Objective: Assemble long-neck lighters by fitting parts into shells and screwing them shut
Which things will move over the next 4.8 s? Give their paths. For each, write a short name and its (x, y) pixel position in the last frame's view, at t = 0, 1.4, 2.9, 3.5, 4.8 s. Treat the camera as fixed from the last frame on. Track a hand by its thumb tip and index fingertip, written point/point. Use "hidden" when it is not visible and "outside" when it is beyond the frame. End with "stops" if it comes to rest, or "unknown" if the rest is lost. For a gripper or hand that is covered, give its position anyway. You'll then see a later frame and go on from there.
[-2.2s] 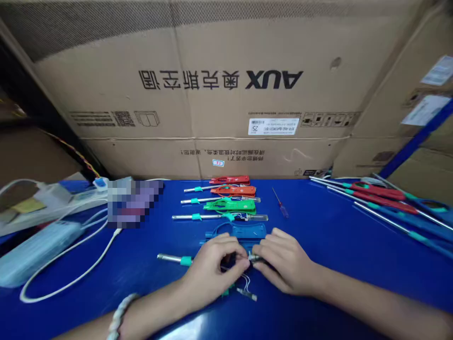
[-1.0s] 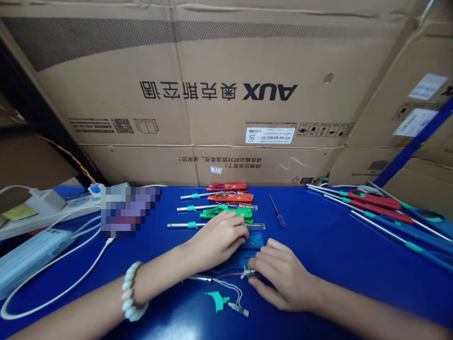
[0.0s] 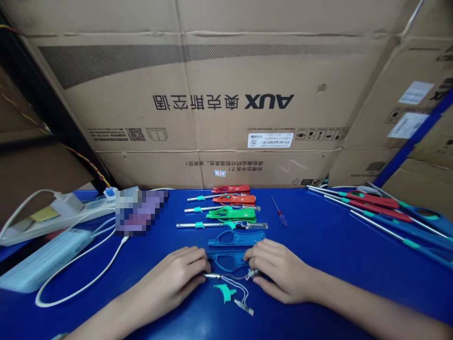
metal lighter neck with wired igniter and tank: (214, 276) (222, 249) (225, 259) stops
left hand: (203, 272)/(209, 280) (214, 253)/(226, 247) (210, 259)/(226, 258) (211, 257)/(226, 258) (214, 260)/(227, 260)
right hand: (258, 278)/(253, 277) (271, 241)/(262, 238) (262, 260)/(257, 258) (261, 260)/(255, 258) (261, 259)/(262, 264)

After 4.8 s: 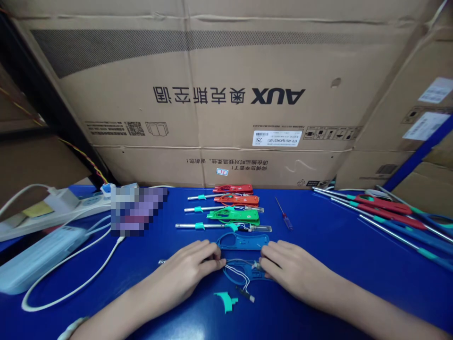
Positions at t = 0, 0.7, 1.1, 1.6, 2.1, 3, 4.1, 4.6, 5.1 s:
metal lighter neck with wired igniter and tank: (226, 265) (226, 268) (232, 271) (232, 270) (232, 270) (232, 271) (235, 275) (236, 268) (237, 266)
left hand: (214, 266)/(228, 266) (212, 267)/(232, 264) (231, 263)/(239, 264) (230, 264)/(238, 270) (229, 262)/(234, 270) (230, 261)/(235, 270) (231, 263)/(243, 268) stops
right hand: (265, 267)/(266, 272) (270, 275)/(269, 277) (268, 271)/(265, 274) (265, 272)/(246, 267) (266, 271)/(248, 267) (265, 273)/(248, 268) (250, 311)/(253, 301) (257, 279)/(257, 286) (258, 276)/(258, 283)

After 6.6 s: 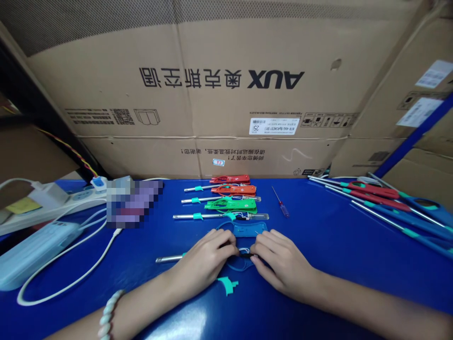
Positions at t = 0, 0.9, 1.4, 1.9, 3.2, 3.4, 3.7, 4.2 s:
left hand: (230, 251)/(238, 260) (230, 256)/(245, 256) (237, 257)/(246, 256) (237, 249)/(242, 254) (242, 249)/(240, 253) (239, 249)/(240, 254) (232, 250)/(241, 256) (235, 251)/(241, 255)

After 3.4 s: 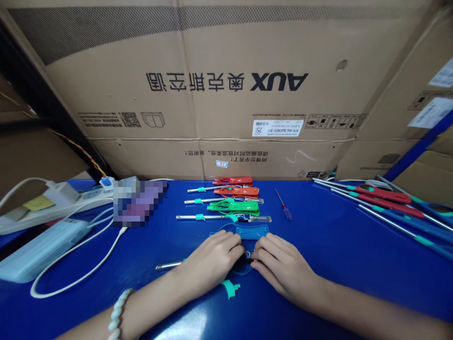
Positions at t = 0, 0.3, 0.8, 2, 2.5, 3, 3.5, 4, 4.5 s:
teal plastic trigger: (231, 288) (231, 288) (231, 288) (237, 263) (235, 264) (239, 261) stops
left hand: (241, 252)/(241, 257) (234, 252)/(243, 259) (236, 253)/(243, 258) (234, 258)/(235, 263) (232, 257)/(232, 261) (238, 255)/(238, 258) (240, 256)/(243, 258) (233, 251)/(245, 255) (233, 251)/(243, 256)
right hand: (254, 260)/(254, 262) (254, 262)/(255, 265) (254, 263)/(255, 268) (254, 263)/(255, 270) (254, 263)/(257, 271) (254, 261)/(256, 267) stops

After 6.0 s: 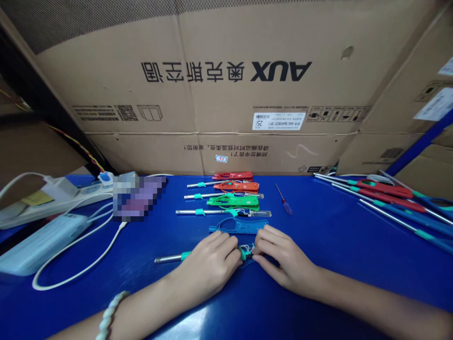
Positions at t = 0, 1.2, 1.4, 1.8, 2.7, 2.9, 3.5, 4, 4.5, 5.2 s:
blue lighter shell cover half: (242, 227) (242, 227) (242, 227) (242, 225) (243, 223) (244, 224) (250, 239) (248, 247) stops
metal lighter neck with wired igniter and tank: (188, 256) (210, 244) (210, 245) (186, 244) (217, 245) (217, 245) (217, 245) (207, 243) (208, 244) (165, 243)
left hand: (243, 257)/(236, 262) (235, 266)/(240, 253) (238, 264)/(240, 254) (239, 258)/(240, 252) (226, 225)/(227, 230) (226, 227)/(227, 232) (222, 242)/(230, 248) (220, 245)/(225, 241) (220, 246)/(224, 243) (218, 247)/(220, 245)
right hand: (254, 254)/(258, 264) (257, 254)/(257, 262) (264, 225)/(260, 226) (263, 228)/(256, 219) (268, 221)/(261, 224) (264, 229)/(260, 223) (269, 247)/(261, 233) (270, 256)/(263, 244) (269, 257)/(262, 243) (265, 260)/(262, 246)

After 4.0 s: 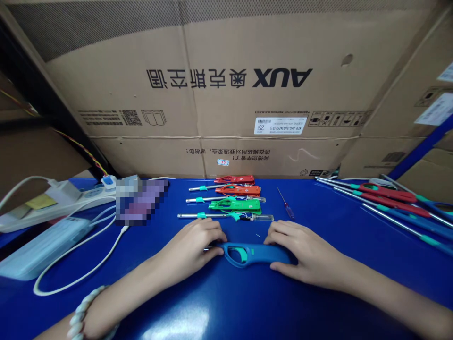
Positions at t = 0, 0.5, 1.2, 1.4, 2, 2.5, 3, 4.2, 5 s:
blue lighter shell base half: (251, 260) (251, 259) (250, 260) (251, 261) (248, 254) (245, 248) (250, 263) (249, 262) (247, 241)
blue lighter shell cover half: (251, 252) (251, 253) (250, 253) (251, 255) (248, 248) (245, 242) (250, 258) (249, 256) (247, 236)
metal lighter neck with wired igniter and tank: (210, 247) (211, 249) (167, 248) (163, 254) (165, 249) (168, 240) (173, 252) (175, 251) (170, 238)
left hand: (223, 250)/(228, 245) (222, 251)/(226, 248) (220, 252)/(222, 250) (219, 257)/(224, 251) (217, 252)/(221, 250) (223, 240)/(225, 244) (238, 260)/(244, 258) (236, 255)/(230, 260) (230, 243)/(235, 228)
right hand: (273, 262)/(266, 249) (273, 263)/(265, 249) (268, 266)/(265, 252) (272, 266)/(268, 254) (272, 254)/(265, 251) (268, 248)/(266, 245) (267, 256)/(262, 263) (274, 253)/(264, 257) (265, 244)/(260, 235)

